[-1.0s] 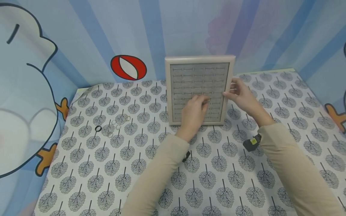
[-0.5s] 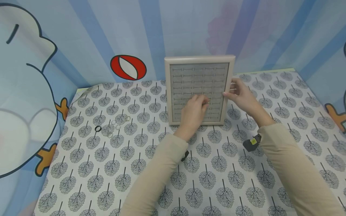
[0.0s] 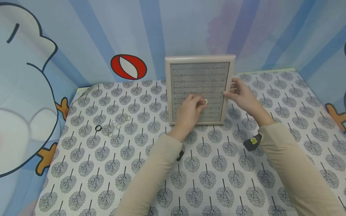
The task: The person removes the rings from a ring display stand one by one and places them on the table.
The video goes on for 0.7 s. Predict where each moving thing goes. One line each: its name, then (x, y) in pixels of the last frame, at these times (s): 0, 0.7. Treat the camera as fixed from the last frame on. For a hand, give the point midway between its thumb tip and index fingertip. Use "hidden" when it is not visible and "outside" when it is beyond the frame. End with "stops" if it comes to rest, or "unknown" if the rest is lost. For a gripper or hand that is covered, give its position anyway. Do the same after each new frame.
light metallic ring: (205, 101) (158, 90)
left hand: (203, 105) (160, 93)

